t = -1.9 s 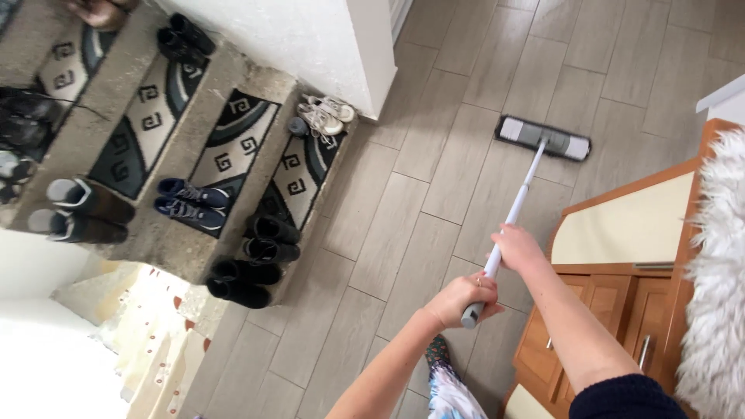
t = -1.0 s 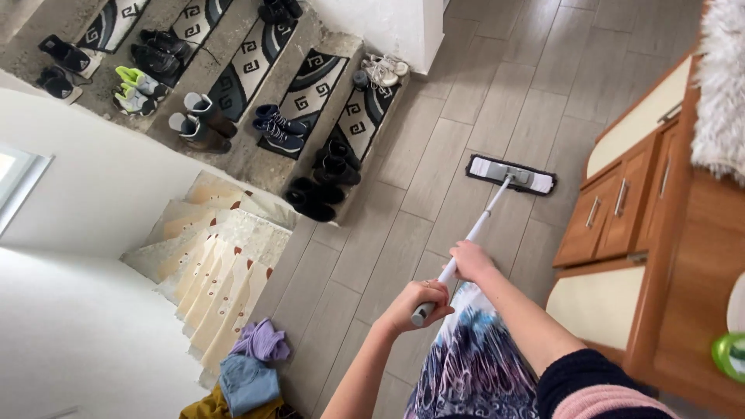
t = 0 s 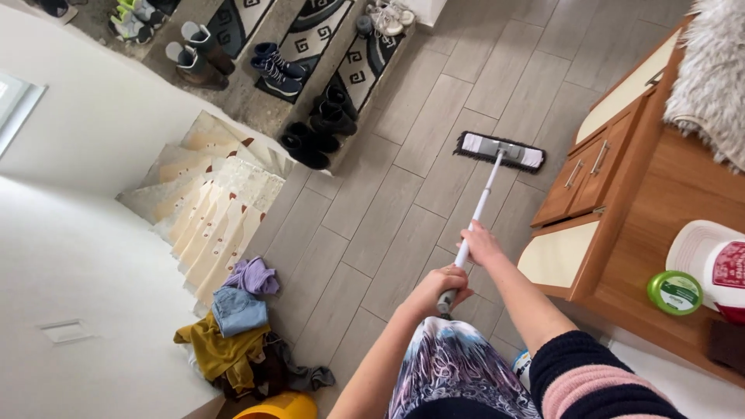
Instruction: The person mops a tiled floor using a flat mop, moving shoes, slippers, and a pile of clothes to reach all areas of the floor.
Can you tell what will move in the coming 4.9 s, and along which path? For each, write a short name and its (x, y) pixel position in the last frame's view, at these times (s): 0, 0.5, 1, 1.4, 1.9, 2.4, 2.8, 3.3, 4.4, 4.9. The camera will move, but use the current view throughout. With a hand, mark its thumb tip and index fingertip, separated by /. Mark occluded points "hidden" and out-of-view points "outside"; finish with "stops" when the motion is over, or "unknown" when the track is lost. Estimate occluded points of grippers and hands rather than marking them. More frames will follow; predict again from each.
flat mop with white handle: (501, 151) (464, 198) (367, 308) (285, 338) (258, 262) (247, 228) (219, 269) (209, 377) (321, 299) (336, 269)
left hand: (468, 292)/(457, 298) (419, 355)/(403, 357) outside outside outside (248, 384)/(236, 396) outside outside outside outside
right hand: (457, 246)/(461, 239) (419, 284)/(426, 280) (330, 372)/(342, 365) (278, 409)/(288, 406) (277, 342)/(282, 340) (271, 311)/(276, 308) (255, 354)/(261, 347) outside (354, 371)/(349, 367) (371, 348)/(364, 342)

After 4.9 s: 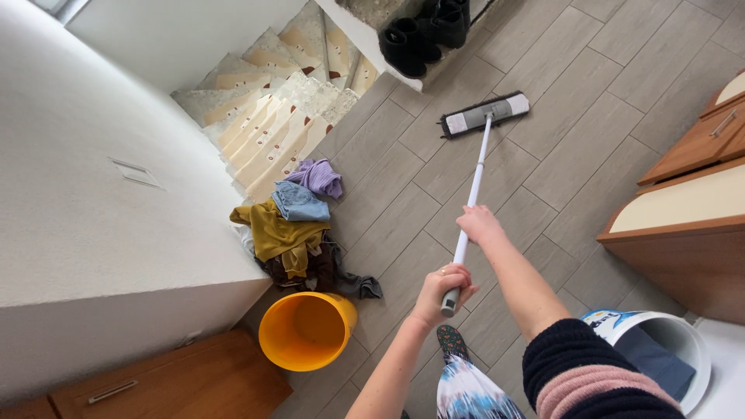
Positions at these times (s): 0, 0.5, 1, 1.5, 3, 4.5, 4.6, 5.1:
flat mop with white handle: (485, 115) (478, 232) (456, 367) (508, 297) (626, 210) (422, 277) (421, 246) (414, 176)
left hand: (474, 288)/(465, 295) outside outside outside (534, 399)/(515, 399) outside outside (400, 359)/(386, 366)
right hand: (470, 234)/(463, 226) (431, 325)/(427, 322) (384, 407)/(384, 405) (426, 371)/(426, 368) (504, 314)/(517, 305) (360, 362)/(370, 366) (371, 338)/(379, 342) (391, 273)/(403, 252)

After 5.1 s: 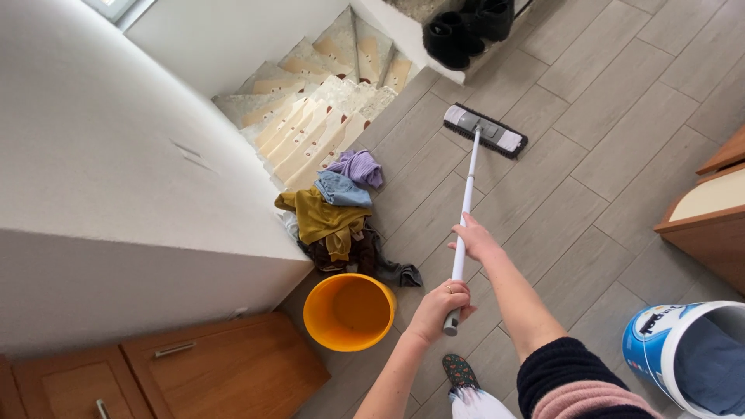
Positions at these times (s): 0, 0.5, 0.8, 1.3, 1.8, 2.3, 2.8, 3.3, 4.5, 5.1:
flat mop with white handle: (483, 130) (434, 196) (390, 284) (404, 403) (437, 332) (462, 221) (473, 241) (446, 415) (555, 381) (631, 305)
left hand: (473, 307)/(459, 312) (426, 403)/(414, 416) outside outside outside outside outside outside outside outside
right hand: (452, 234)/(461, 217) (406, 319)/(413, 303) (383, 393)/(388, 373) outside outside/(429, 407) (459, 321)/(454, 310) (469, 346)/(466, 332) outside outside (543, 382)/(549, 380)

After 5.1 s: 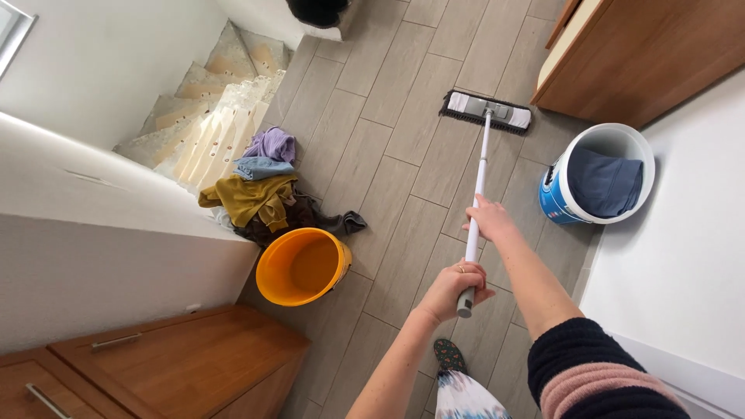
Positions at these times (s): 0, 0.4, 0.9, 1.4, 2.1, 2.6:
flat mop with white handle: (487, 112) (475, 183) (424, 362) outside (464, 290) (450, 313)
left hand: (489, 293)/(479, 295) (449, 400)/(429, 402) outside outside outside outside
right hand: (465, 226)/(470, 223) (435, 297)/(445, 289) outside/(390, 414) outside (429, 377)/(432, 379) (412, 393)/(420, 389)

